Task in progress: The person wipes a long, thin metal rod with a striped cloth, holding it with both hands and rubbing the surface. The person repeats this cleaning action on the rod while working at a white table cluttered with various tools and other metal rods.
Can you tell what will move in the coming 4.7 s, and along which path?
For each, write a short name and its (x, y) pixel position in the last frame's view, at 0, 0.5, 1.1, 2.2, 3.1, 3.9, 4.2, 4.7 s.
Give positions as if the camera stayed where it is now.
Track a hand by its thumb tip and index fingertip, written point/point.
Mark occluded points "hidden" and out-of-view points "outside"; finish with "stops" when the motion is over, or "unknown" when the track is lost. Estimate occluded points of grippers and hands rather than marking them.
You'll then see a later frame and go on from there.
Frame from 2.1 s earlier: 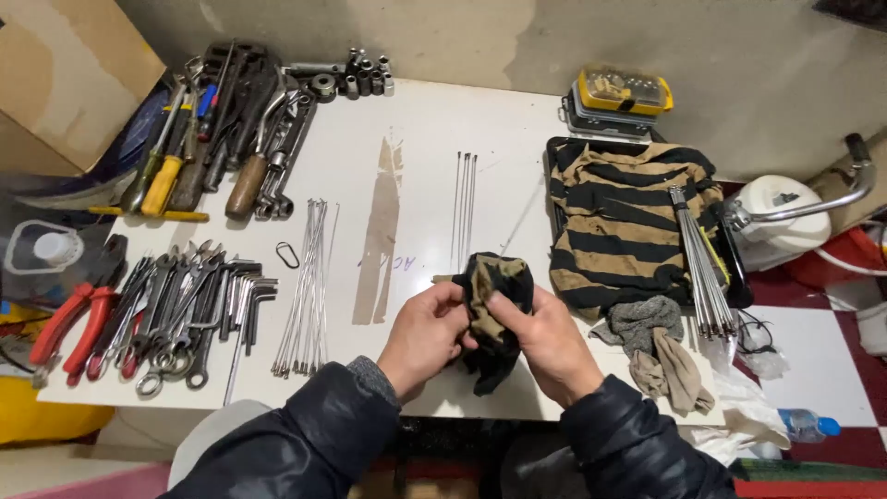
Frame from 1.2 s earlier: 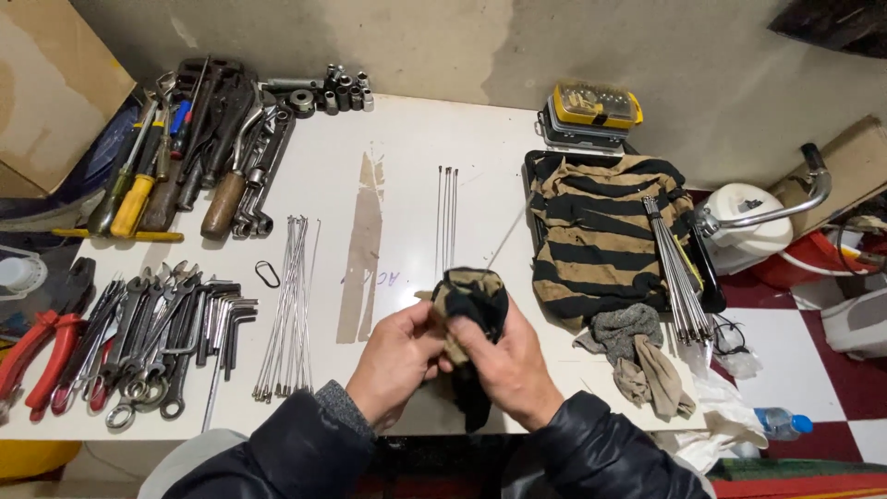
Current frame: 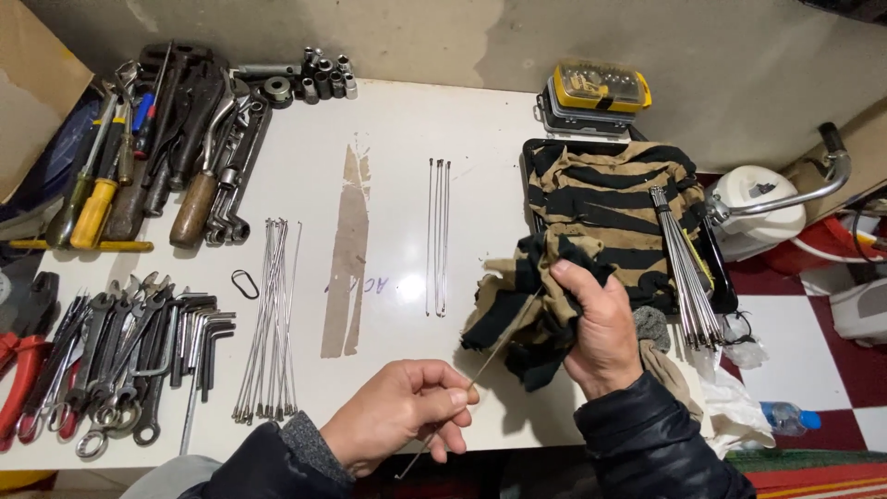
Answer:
black and tan striped rag: (534, 298) (521, 316) (531, 300) (518, 322) (497, 333) (467, 299) (467, 321) (474, 332)
thin metal spoke: (478, 374) (486, 328) (491, 309) (448, 311) (432, 339) (443, 347) (436, 360) (440, 359)
left hand: (461, 396)/(470, 401) (452, 365)/(465, 371) (453, 366)/(457, 366) (421, 328)/(428, 335) (430, 335)/(440, 338) (444, 348)/(453, 348) (442, 362)/(447, 365) (438, 359)/(444, 368)
right hand: (564, 268)/(553, 271) (534, 294)/(527, 285) (553, 277)/(546, 280) (548, 284)/(544, 303) (485, 347)/(500, 306) (503, 311)/(500, 283) (508, 330)/(497, 313) (517, 337)/(503, 326)

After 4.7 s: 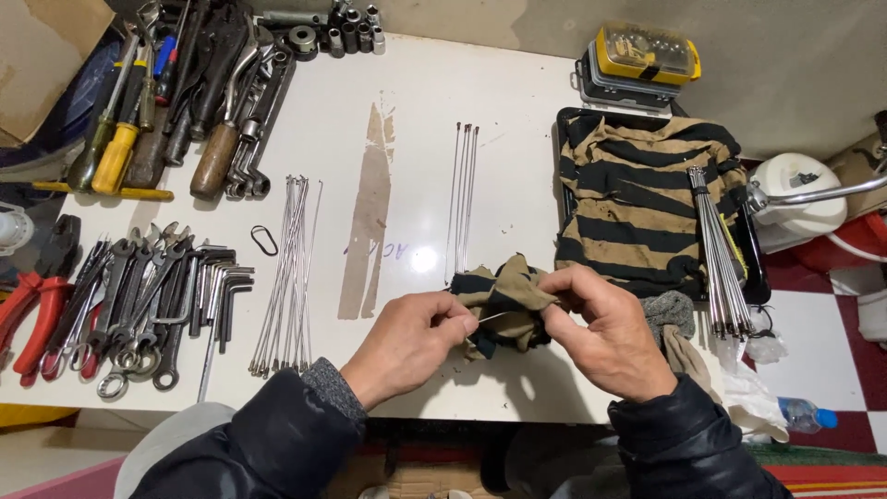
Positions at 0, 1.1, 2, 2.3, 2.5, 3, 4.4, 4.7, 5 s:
black and tan striped rag: (504, 301) (517, 288) (509, 282) (522, 297) (527, 286) (526, 293) (523, 298) (506, 306) (507, 306)
thin metal spoke: (466, 326) (464, 375) (478, 370) (470, 378) (473, 366) (468, 383) (459, 375) (457, 387) (479, 390)
left hand: (464, 325)/(468, 335) (493, 344)/(498, 343) (496, 341)/(504, 344) (495, 343)/(506, 348) (487, 337)/(501, 344) (492, 345)/(503, 348) (490, 359)/(477, 350) (495, 362)/(493, 356) (498, 376)/(497, 371)
right hand: (549, 310)/(535, 297) (550, 281)/(547, 266) (542, 289)/(542, 267) (551, 277)/(549, 266) (571, 267)/(574, 251) (557, 279)/(561, 261) (559, 284)/(558, 266) (539, 312)/(530, 295) (539, 315)/(531, 298)

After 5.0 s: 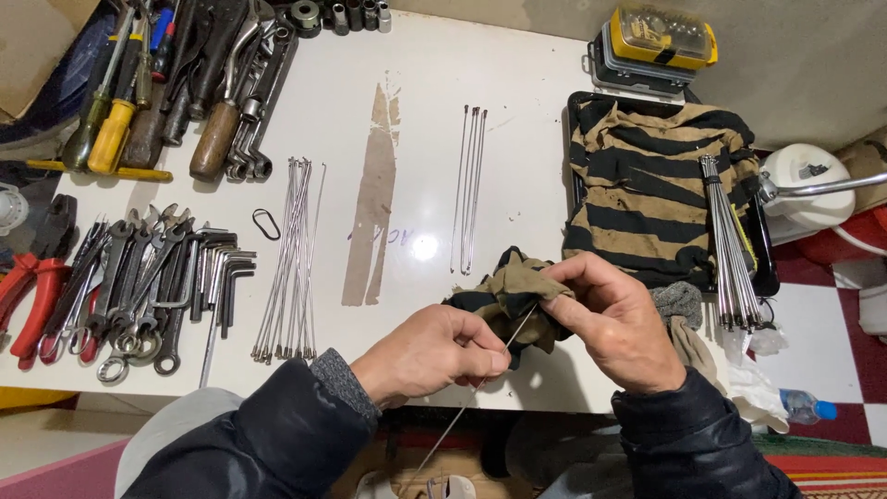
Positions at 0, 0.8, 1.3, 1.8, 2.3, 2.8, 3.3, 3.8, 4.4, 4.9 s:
black and tan striped rag: (511, 295) (505, 294) (518, 289) (527, 286) (510, 291) (513, 294) (532, 288) (514, 287) (517, 280) (498, 279)
thin metal spoke: (482, 380) (480, 385) (455, 376) (458, 373) (460, 380) (470, 380) (463, 357) (490, 353) (474, 351) (483, 349)
left hand: (502, 366)/(501, 361) (499, 360)/(516, 372) (495, 352)/(484, 346) (494, 336)/(487, 337) (503, 331)/(503, 328) (495, 323)/(505, 313) (488, 317)/(493, 315) (499, 332)/(506, 325) (484, 336)/(492, 329) (483, 345)/(497, 347)
right hand: (544, 305)/(537, 288) (544, 308)/(537, 294) (554, 278)/(552, 259) (581, 269)/(579, 254) (537, 269)/(531, 271) (529, 277)/(522, 283) (566, 244)/(554, 248) (537, 252)/(526, 253) (564, 242)/(561, 251) (532, 272)/(538, 259)

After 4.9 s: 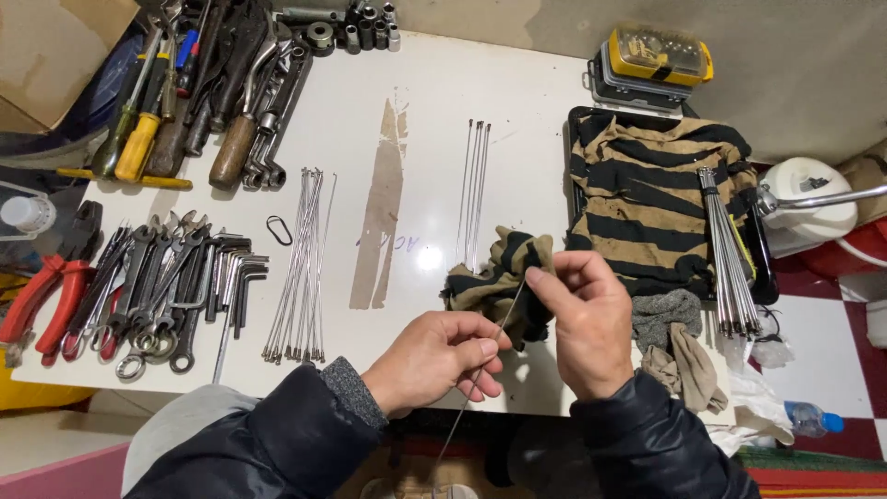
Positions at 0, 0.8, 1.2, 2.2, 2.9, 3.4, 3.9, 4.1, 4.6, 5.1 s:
thin metal spoke: (489, 353) (474, 381) (481, 377) (494, 355) (492, 363) (491, 358) (471, 370) (487, 361) (466, 370) (488, 375)
left hand: (489, 349)/(503, 352) (492, 350)/(497, 351) (492, 350)/(505, 351) (497, 358)/(497, 360) (499, 362)/(510, 362) (504, 359)/(499, 354) (499, 358)/(484, 353) (505, 360)/(490, 354) (500, 348)/(482, 343) (503, 358)/(507, 353)
right hand: (538, 278)/(543, 265) (517, 288)/(516, 264) (535, 274)/(526, 269) (550, 269)/(532, 258) (546, 261)/(533, 259) (554, 268)/(546, 269) (541, 267)/(538, 276) (553, 269)/(548, 275) (538, 273)/(541, 289) (558, 260)/(558, 270)

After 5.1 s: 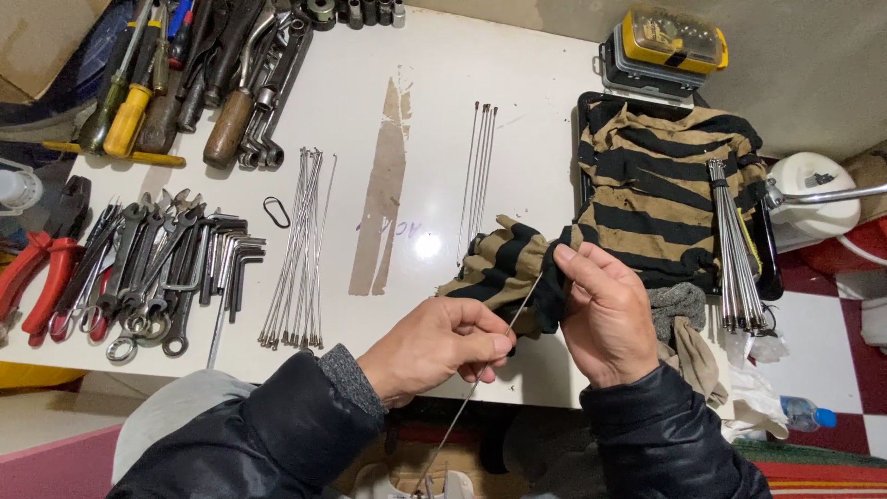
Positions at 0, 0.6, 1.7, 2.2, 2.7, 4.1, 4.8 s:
thin metal spoke: (488, 363) (494, 369) (470, 350) (477, 359) (493, 362) (501, 358) (500, 318)
left hand: (504, 346)/(507, 340) (507, 353)/(512, 355) (505, 349)/(481, 342) (506, 350)/(495, 349) (513, 345)/(512, 356) (502, 364)/(515, 366) (503, 337)/(499, 329)
right hand: (563, 247)/(563, 258) (559, 262)/(557, 268) (555, 252)/(552, 254) (558, 252)/(564, 264) (575, 255)/(579, 268) (573, 254)/(566, 249) (546, 263)/(549, 263)

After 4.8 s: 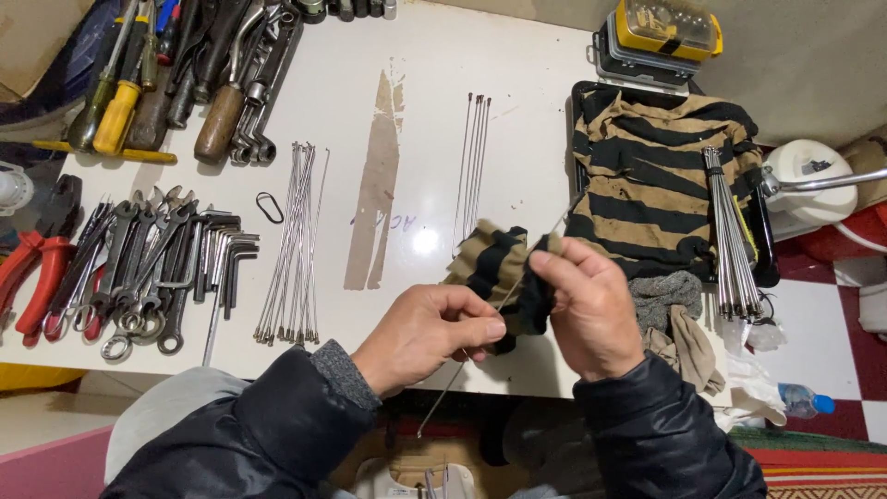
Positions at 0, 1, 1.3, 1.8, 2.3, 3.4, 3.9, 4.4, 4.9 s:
black and tan striped rag: (504, 277) (540, 268) (540, 274) (581, 255) (500, 302) (544, 289) (536, 286) (600, 258) (510, 298)
thin metal spoke: (495, 313) (576, 245) (577, 229) (575, 271) (587, 219) (579, 239) (584, 235) (592, 287) (556, 231)
left hand: (498, 332)/(494, 325) (487, 335)/(490, 335) (489, 326)/(490, 326) (489, 350)/(503, 348) (487, 312)/(503, 307) (485, 338)/(505, 345) (498, 334)/(509, 332) (497, 364)/(515, 366) (495, 337)/(496, 341)
right hand: (539, 258)/(542, 257) (606, 225)/(601, 218) (548, 265)/(535, 248) (668, 208)/(676, 232) (515, 289)/(524, 295) (598, 245)/(593, 244) (558, 273)/(555, 276) (686, 209)/(694, 227) (515, 305)/(518, 308)

